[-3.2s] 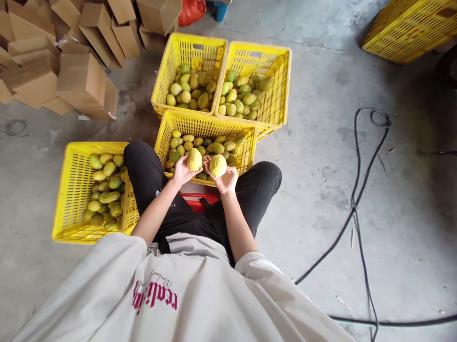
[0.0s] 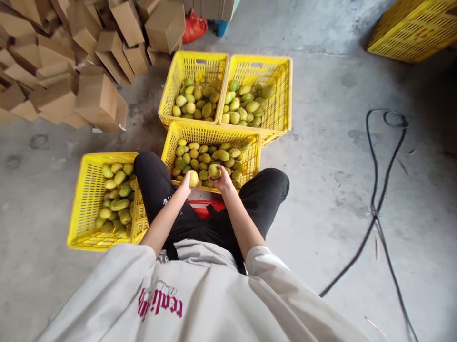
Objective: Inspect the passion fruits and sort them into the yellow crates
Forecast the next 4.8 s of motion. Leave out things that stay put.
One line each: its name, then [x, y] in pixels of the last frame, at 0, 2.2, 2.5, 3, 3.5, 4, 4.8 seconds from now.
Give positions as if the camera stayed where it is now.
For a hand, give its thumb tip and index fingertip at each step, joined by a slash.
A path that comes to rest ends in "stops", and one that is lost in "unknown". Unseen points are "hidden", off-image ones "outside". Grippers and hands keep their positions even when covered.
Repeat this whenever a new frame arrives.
right hand: [217, 164]/[215, 164] [203, 180]/[203, 183] [203, 180]/[203, 182] [203, 179]/[203, 181] [217, 166]/[215, 163] [213, 166]/[213, 159] [210, 160]/[218, 152]

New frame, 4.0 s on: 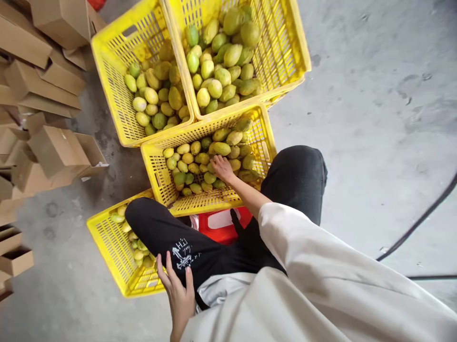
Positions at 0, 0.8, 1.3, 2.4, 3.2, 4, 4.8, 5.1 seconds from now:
long green fruit: [220, 148] [215, 149] [225, 161] [290, 232] [297, 238] [271, 235] [264, 235] [233, 223]
large yellow fruit: hidden hidden [228, 149] [249, 241] [256, 246] [234, 245] [226, 243] [206, 227]
left hand: [187, 266]/[169, 250] [184, 317]/[189, 310] [179, 293]/[177, 285] outside outside outside [213, 325]/[220, 307] [197, 224]/[208, 209]
right hand: [212, 169]/[210, 159] [206, 164]/[211, 149] [227, 154]/[216, 152] [335, 250]/[268, 224] [343, 259]/[284, 232] [301, 246]/[254, 230] [294, 236]/[242, 234] [249, 220]/[215, 223]

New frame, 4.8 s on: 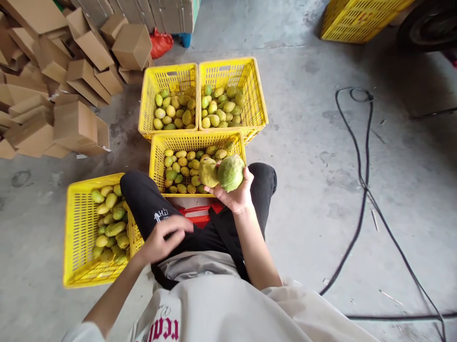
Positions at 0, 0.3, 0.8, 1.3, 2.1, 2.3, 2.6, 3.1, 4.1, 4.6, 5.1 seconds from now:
long green fruit: [231, 173] [214, 172] [217, 174] [208, 178] [213, 177] stops
large yellow fruit: [208, 172] [196, 174] [189, 175] [187, 177] [188, 176] [190, 178] [187, 177] [189, 181] [190, 178] [189, 177] [191, 179]
left hand: [184, 233]/[192, 225] [190, 172]/[199, 168] [184, 171]/[192, 170] [179, 172]/[188, 170] [181, 173]/[189, 170] [184, 173]/[191, 170] [180, 173]/[191, 169] [184, 174]/[193, 172] [183, 174]/[192, 171] [182, 173]/[190, 167] [185, 175]/[192, 171]
right hand: [245, 163]/[219, 165] [225, 164]/[203, 168] [220, 172]/[214, 167] [218, 175]/[209, 170] [221, 173]/[213, 167] [219, 174]/[212, 171] [220, 175]/[211, 172] [219, 176]/[213, 169] [216, 174]/[210, 172] [221, 175]/[213, 169] [220, 174]/[212, 171]

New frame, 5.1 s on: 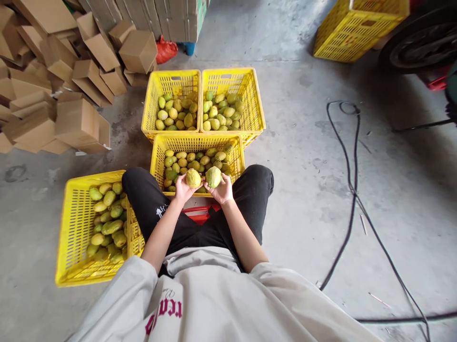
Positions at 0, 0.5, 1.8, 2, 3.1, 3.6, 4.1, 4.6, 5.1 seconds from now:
left hand: [187, 173]/[194, 169] [189, 173]/[198, 172] [187, 173]/[194, 171] [191, 174]/[200, 175] [189, 173]/[199, 171] [191, 173]/[202, 175] [186, 173]/[194, 172] stops

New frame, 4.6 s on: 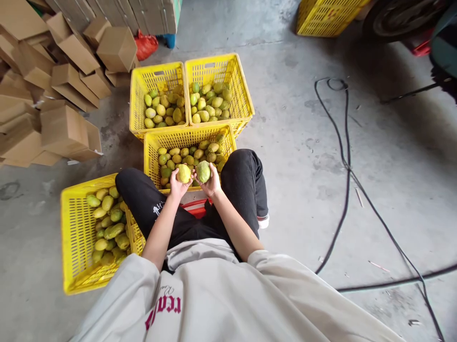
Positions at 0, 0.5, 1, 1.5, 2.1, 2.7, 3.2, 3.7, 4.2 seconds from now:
long green fruit: [203, 171] [207, 172] [211, 171] [211, 176] [216, 176] stops
large yellow fruit: [184, 173] [187, 174] [187, 172] [187, 172] [186, 173] [195, 176] stops
left hand: [178, 168]/[187, 164] [180, 171]/[188, 166] [180, 170]/[188, 168] [180, 170]/[189, 166] [181, 169]/[190, 163] [190, 172]/[199, 171] [186, 168]/[195, 168] [188, 170]/[194, 169] [188, 171]/[194, 169]
right hand: [209, 164]/[202, 164] [212, 166]/[207, 165] [218, 169]/[211, 166] [219, 173]/[213, 167] [221, 169]/[216, 167] [219, 170]/[213, 168] [221, 170]/[217, 167] [218, 173]/[215, 166] [222, 171]/[216, 167]

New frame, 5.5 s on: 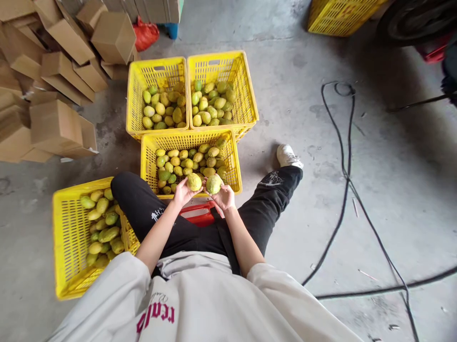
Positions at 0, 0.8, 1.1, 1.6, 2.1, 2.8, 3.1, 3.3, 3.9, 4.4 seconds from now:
long green fruit: [214, 184] [168, 108] hidden hidden hidden hidden hidden hidden hidden hidden
large yellow fruit: [193, 181] [185, 186] [198, 160] hidden hidden hidden hidden hidden hidden hidden
left hand: [187, 178]/[194, 176] [180, 180]/[185, 180] [192, 155]/[197, 152] [200, 186]/[209, 191] [186, 299]/[190, 288] [224, 301]/[230, 305] [235, 312]/[224, 297] [236, 305]/[222, 293] [225, 289]/[222, 295] [217, 288]/[213, 292]
right hand: [221, 184]/[215, 175] [192, 124]/[188, 118] [224, 190]/[218, 185] [252, 198]/[247, 194] [225, 272]/[224, 279] [245, 309]/[241, 314] [240, 303]/[233, 297] [240, 299]/[234, 299] [248, 311]/[240, 306] [243, 313]/[230, 304]

